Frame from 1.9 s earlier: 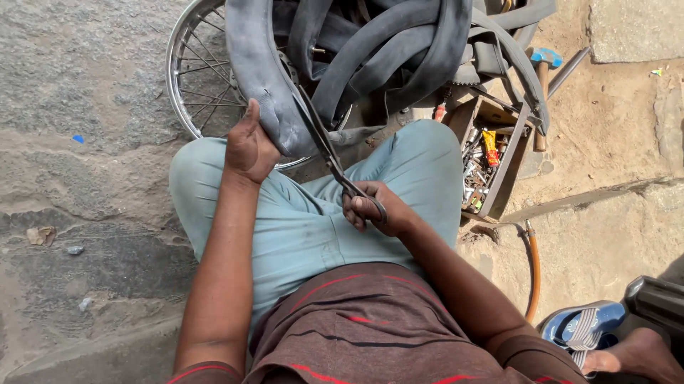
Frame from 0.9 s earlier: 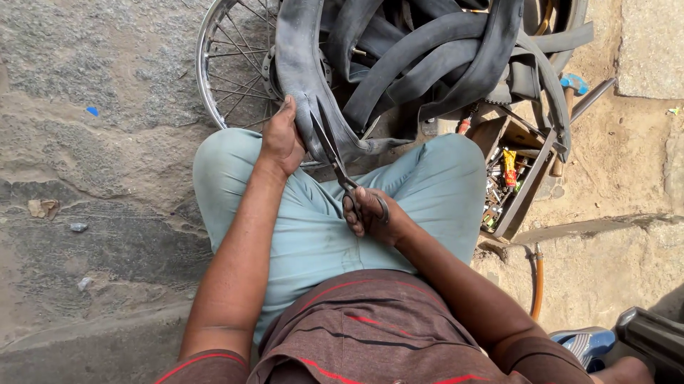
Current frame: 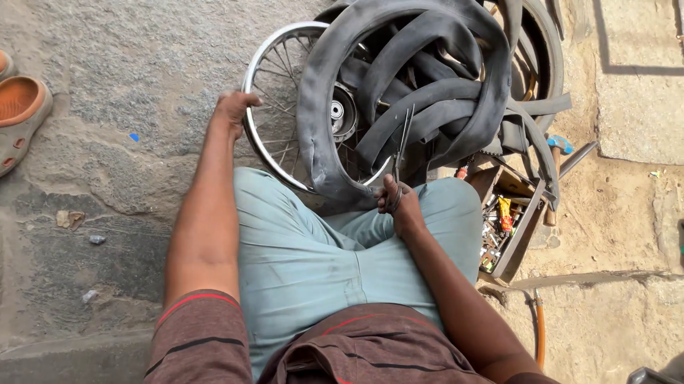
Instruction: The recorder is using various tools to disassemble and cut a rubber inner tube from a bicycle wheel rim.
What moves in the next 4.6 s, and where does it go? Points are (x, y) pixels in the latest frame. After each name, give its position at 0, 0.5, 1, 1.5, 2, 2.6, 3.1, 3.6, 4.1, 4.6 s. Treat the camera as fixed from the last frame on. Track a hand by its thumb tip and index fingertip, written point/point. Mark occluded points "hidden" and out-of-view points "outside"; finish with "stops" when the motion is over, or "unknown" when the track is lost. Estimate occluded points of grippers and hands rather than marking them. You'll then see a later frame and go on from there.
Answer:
large metal scissors: (400, 160) (447, 159) (423, 152) (413, 152) (437, 155) (454, 158) (458, 166) (452, 154) (396, 160) (367, 189)
gray rubber inner tube: (315, 133) (315, 133) (315, 133) (315, 133) (323, 116) (338, 116) (301, 124) (293, 151) (325, 136) (354, 134)
spoked metal wheel rim: (333, 110) (392, 109) (327, 99) (304, 108) stops
left hand: (262, 102)/(252, 94) (376, 75)/(383, 79) (271, 34)/(280, 39) (236, 92)/(230, 92) (357, 75)/(318, 50) (337, 94)/(334, 89) outside (268, 122)/(260, 123) (318, 124)/(331, 119) (338, 123)/(348, 109)
right hand: (390, 175)/(382, 190) (438, 167)/(418, 168) (407, 170)/(404, 178) (402, 172)/(394, 180) (423, 167)/(412, 175) (435, 158)/(428, 164) (451, 164)/(445, 169) (439, 162)/(433, 170) (403, 187)/(383, 198) (375, 216)/(343, 229)

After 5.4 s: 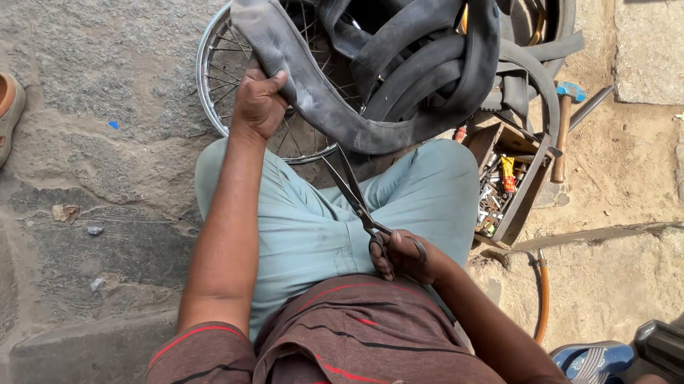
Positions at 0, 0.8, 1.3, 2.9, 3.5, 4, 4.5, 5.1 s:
large metal scissors: (362, 213) (367, 157) (358, 194) outside (397, 183) (374, 186) (380, 171) (380, 166)
gray rubber inner tube: (310, 96) (293, 133) (323, 67) outside (374, 116) (363, 117) (364, 114) (370, 131)
left hand: (278, 68)/(278, 41) (292, 132)/(299, 121) (262, 28)/(288, 12) outside (321, 83)/(347, 77) (324, 99)/(335, 93) (336, 102)/(346, 96) (351, 112)/(354, 86)
right hand: (401, 234)/(380, 256) (383, 179)/(368, 191) (398, 221)/(351, 237) outside (406, 186)/(408, 201) (384, 202)/(377, 226) (384, 189)/(375, 207) (388, 188)/(370, 199)

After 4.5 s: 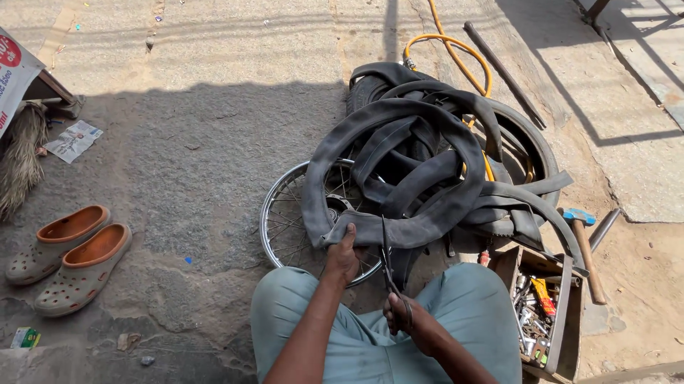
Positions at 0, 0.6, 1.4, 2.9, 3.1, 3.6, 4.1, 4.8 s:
large metal scissors: (389, 277) (389, 274) (401, 270) (395, 271) stops
left hand: (350, 227)/(359, 224) (360, 230)/(362, 214) (327, 221)/(339, 208) (356, 225)/(359, 214) stops
right hand: (394, 293)/(390, 314) (398, 291)/(386, 308) (403, 282)/(392, 296) (393, 285)/(389, 298) (394, 284)/(389, 297) (395, 283)/(389, 297) (397, 282)/(390, 296) (404, 276)/(394, 297)

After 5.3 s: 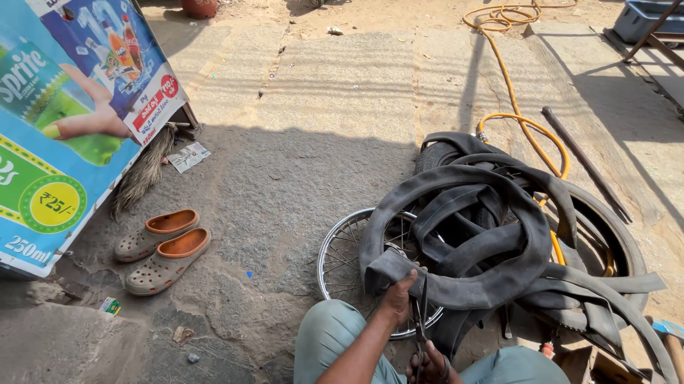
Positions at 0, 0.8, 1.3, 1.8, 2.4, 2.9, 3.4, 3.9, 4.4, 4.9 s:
large metal scissors: (420, 325) (423, 310) (423, 308) (423, 301) (429, 300) (427, 305) (424, 308) (412, 311) (413, 308) (408, 307)
gray rubber inner tube: (427, 286) (433, 282) (434, 278) (428, 273) (424, 270) (422, 270) (426, 277) (421, 283) stops
left hand: (415, 268)/(419, 262) (415, 270)/(416, 265) (411, 260)/(415, 259) (411, 261)/(414, 259) (414, 267)/(417, 270) (410, 171)/(405, 138) (419, 273)/(414, 259) (406, 278)/(397, 273) (406, 277)/(407, 268) (398, 282)/(388, 263)
right hand: (429, 337)/(416, 361) (427, 332)/(420, 350) (424, 323)/(417, 341) (426, 316)/(415, 333) (446, 315)/(424, 332) (439, 317)/(419, 334) (436, 318)/(418, 336) (409, 333)/(406, 349) (417, 328)/(407, 347) (413, 329)/(404, 347)

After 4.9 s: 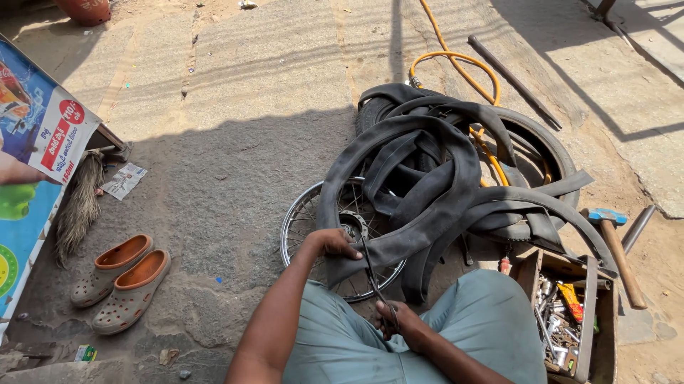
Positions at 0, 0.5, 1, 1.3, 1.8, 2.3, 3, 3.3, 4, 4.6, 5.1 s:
large metal scissors: (372, 279) (371, 277) (375, 275) (373, 274) (384, 269) (385, 272) (382, 275) (381, 271) (384, 273) (382, 265) (390, 267)
gray rubber inner tube: (379, 251) (379, 247) (378, 243) (374, 242) (375, 231) (375, 239) (370, 245) (368, 238) (369, 245) (359, 251) (364, 249)
left hand: (361, 257)/(350, 242) (358, 254)/(357, 248) (353, 251)/(352, 244) (358, 250)/(355, 251) (370, 227)/(370, 229) (368, 239)/(366, 236) (361, 239)/(367, 240) (363, 233)/(362, 232) (364, 239)/(364, 236) (363, 248)/(364, 243) (373, 249)/(378, 249)
right hand: (380, 300)/(378, 319) (385, 294)/(376, 314) (380, 295)/(380, 312) (377, 293)/(380, 309) (381, 292)/(382, 303) (387, 292)/(381, 308) (383, 290)/(381, 305) (376, 297)/(382, 305) (376, 298)/(383, 304) (376, 292)/(380, 300) (387, 292)/(395, 300)

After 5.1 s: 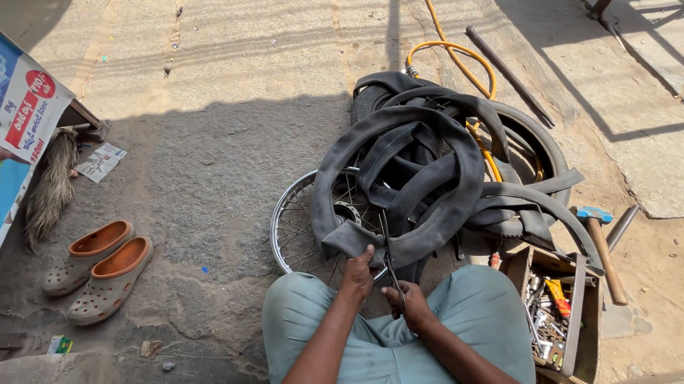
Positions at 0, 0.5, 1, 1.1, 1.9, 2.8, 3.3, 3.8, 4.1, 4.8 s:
large metal scissors: (389, 262) (393, 263) (394, 263) (394, 263) (426, 249) (452, 259) (414, 222) (399, 235) (408, 228) (395, 307)
gray rubber inner tube: (363, 243) (365, 240) (366, 240) (366, 240) (379, 266) (381, 247) (376, 205) (353, 226) (340, 224) (318, 214)
left hand: (372, 244)/(377, 244) (374, 244)/(379, 244) (375, 244)/(379, 243) (375, 244)/(380, 242) (396, 299)/(403, 306) (351, 205)/(370, 202) (311, 151)/(316, 147) (354, 233)/(353, 218) (342, 235)/(341, 222) (298, 215)/(328, 203)
right hand: (385, 288)/(392, 295) (386, 287)/(391, 296) (387, 289)/(394, 297) (387, 290)/(394, 298) (414, 279)/(411, 276) (444, 306)/(435, 293) (396, 253)/(394, 247) (390, 267)/(392, 265) (391, 260)/(406, 254) (419, 330)/(423, 347)

